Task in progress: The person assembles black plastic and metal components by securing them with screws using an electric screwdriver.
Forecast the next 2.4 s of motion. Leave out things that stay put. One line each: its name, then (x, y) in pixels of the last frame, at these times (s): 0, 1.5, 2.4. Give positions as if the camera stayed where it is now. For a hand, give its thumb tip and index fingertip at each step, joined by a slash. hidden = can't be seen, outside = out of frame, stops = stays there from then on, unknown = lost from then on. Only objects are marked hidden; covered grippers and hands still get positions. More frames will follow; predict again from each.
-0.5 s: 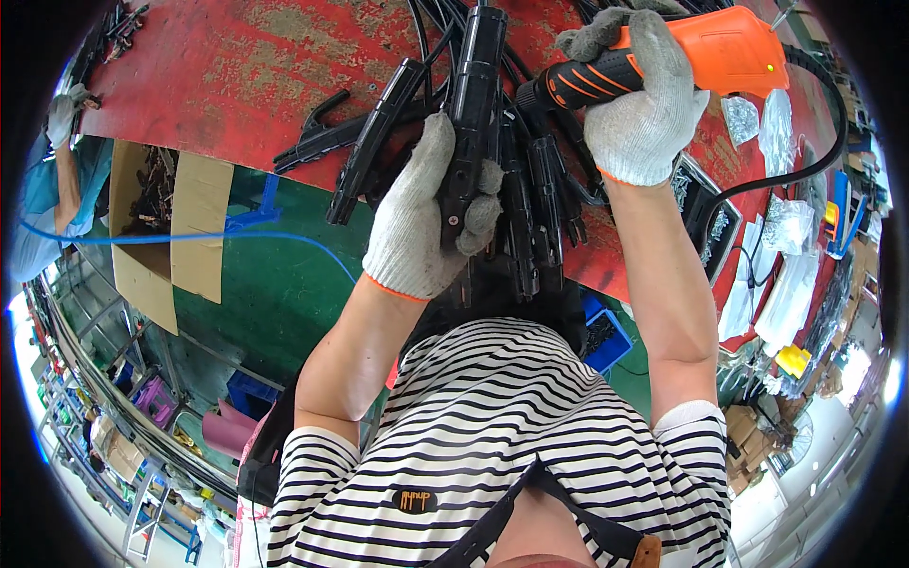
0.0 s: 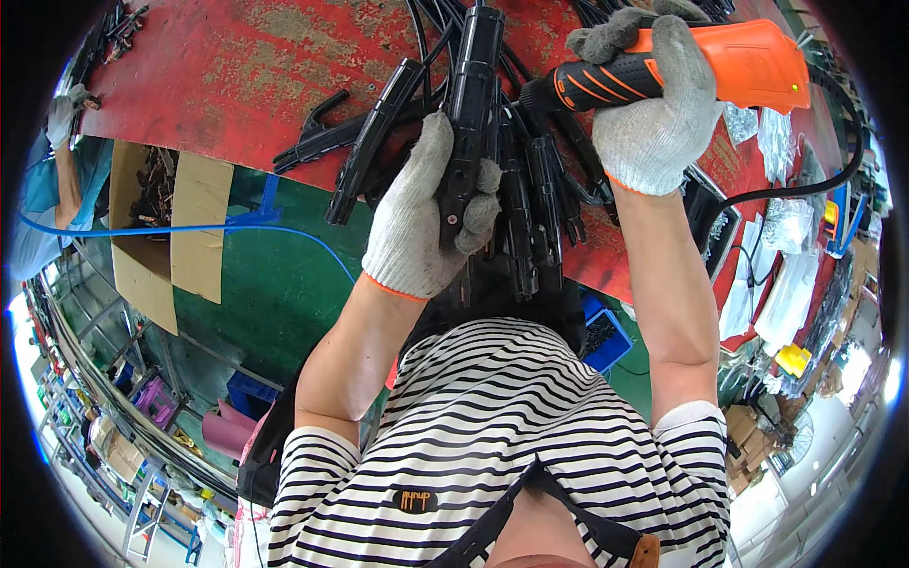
orange and black electric screwdriver: (675, 71) (714, 188) (709, 186)
black plastic electrode holder: (469, 121) (490, 125) (486, 126)
left hand: (425, 117)/(470, 141) (446, 116)/(489, 148) (475, 138)/(489, 144)
right hand: (673, 22)/outside (860, 239)/(815, 108) (848, 222)/(802, 109)

